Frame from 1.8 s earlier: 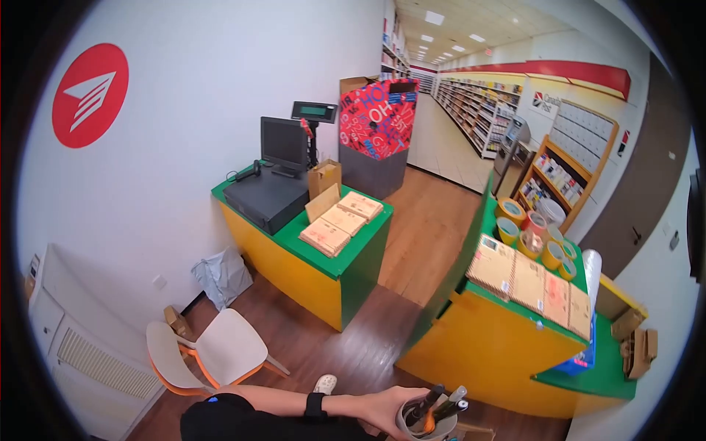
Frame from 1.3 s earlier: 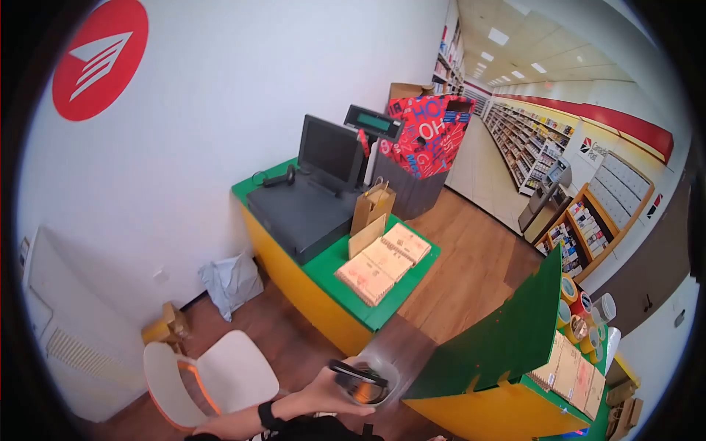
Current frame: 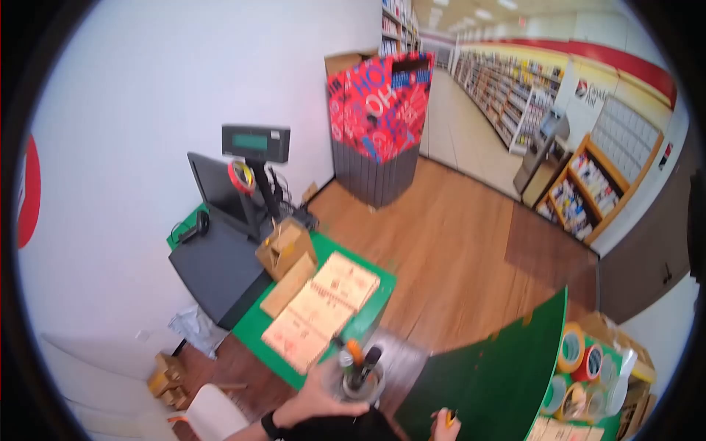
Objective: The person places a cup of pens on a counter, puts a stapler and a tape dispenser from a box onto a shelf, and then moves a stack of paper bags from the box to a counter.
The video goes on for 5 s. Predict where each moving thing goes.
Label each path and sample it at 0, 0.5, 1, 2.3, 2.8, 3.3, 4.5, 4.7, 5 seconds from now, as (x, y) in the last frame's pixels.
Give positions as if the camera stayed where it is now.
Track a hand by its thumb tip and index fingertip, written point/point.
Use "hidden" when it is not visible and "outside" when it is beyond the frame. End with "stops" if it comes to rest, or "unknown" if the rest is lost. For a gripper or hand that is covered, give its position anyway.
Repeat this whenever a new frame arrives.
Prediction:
translucent cup of pens: (361, 378) (244, 361) (173, 335) hidden hidden (206, 195) stops
orange utility knife: (450, 418) hidden hidden hidden hidden hidden (198, 177) (204, 186) (201, 187)

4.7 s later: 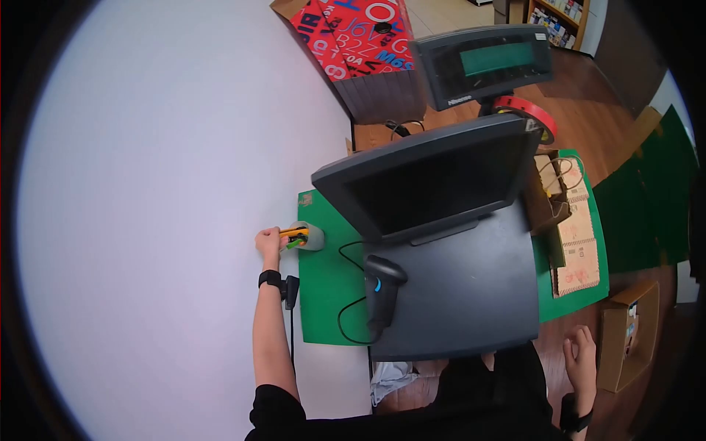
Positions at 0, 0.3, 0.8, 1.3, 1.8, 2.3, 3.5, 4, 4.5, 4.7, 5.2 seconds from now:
left hand: (275, 226)/(272, 227) (268, 252)/(261, 248) (459, 366)/(466, 367) (597, 316)/(600, 322) (645, 299)/(646, 305) (666, 294)/(667, 299) unknown
right hand: (569, 343)/(570, 337) (571, 340)/(572, 334) (603, 344)/(603, 343) unknown

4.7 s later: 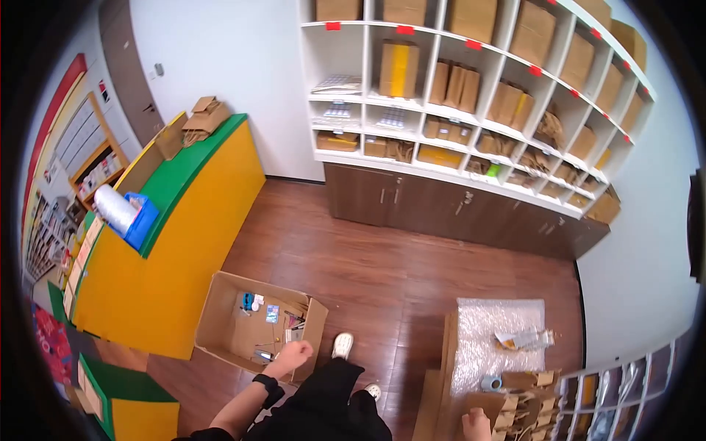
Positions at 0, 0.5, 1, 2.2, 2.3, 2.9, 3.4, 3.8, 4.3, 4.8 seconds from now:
left hand: (308, 350)/(310, 352) (266, 343)/(264, 347) (272, 328)/(272, 330) (321, 282)/(323, 285) (309, 278)/(314, 280) (270, 288)/(272, 287) (276, 316)/(277, 314) (291, 324)/(294, 322) (307, 326)/(307, 323) (304, 327)/(303, 325)
right hand: (464, 415)/(470, 409) (412, 291)/(417, 288) (363, 225)/(365, 224) (263, 192)/(264, 192) (253, 204)/(254, 204) (222, 271)/(224, 271) (237, 307)/(239, 306) (242, 315)/(243, 315) stops

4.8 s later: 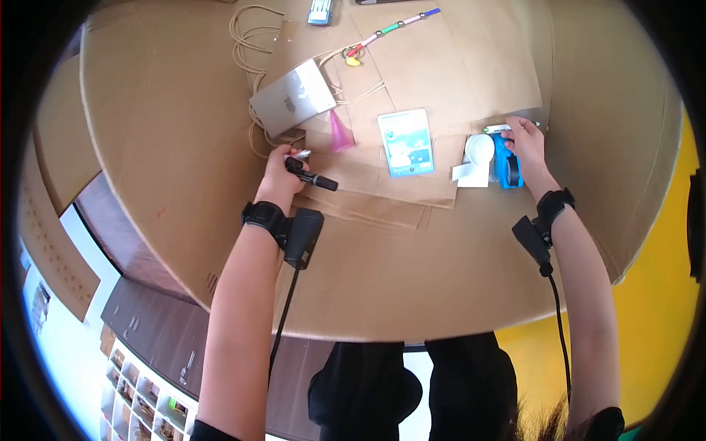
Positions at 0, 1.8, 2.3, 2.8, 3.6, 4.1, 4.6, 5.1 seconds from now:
bunch of black and white markers: (304, 170) hidden hidden hidden hidden (41, 279) (41, 272) (41, 272)
white pen with green cap: (500, 128) hidden hidden hidden hidden (37, 262) stops

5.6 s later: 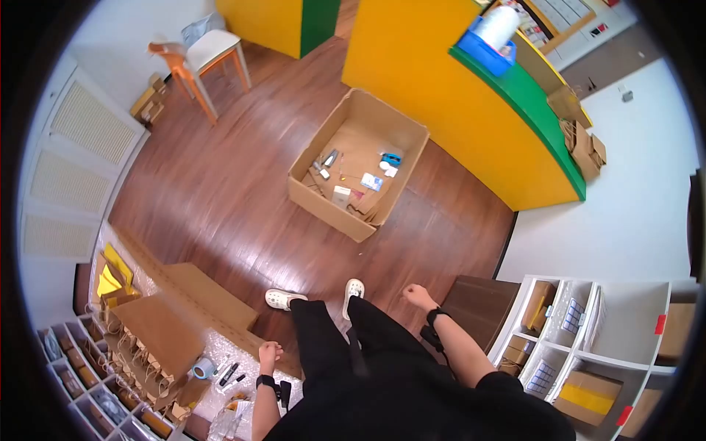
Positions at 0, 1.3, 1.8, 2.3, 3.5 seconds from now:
blue illustrated card pack: (372, 181) (372, 181) (372, 181) (370, 181) (336, 201)
left hand: (273, 343)/(277, 343) (307, 216)/(308, 220) (322, 226)/(318, 234) (326, 201)/(320, 203) (325, 204)/(318, 205)
right hand: (404, 292)/(404, 294) (432, 184)/(433, 188) (382, 169)/(383, 171) (376, 181)/(377, 173) (336, 199)/(337, 201)

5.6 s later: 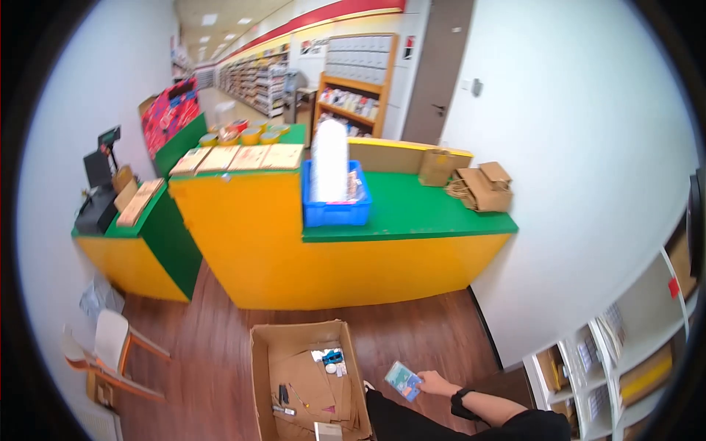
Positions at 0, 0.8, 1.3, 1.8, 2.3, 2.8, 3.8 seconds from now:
blue illustrated card pack: hidden hidden (564, 401) (572, 383) (586, 343) (578, 383) (456, 255)
silver and white flat pack: hidden hidden (559, 422) (570, 390) hidden hidden (469, 247)

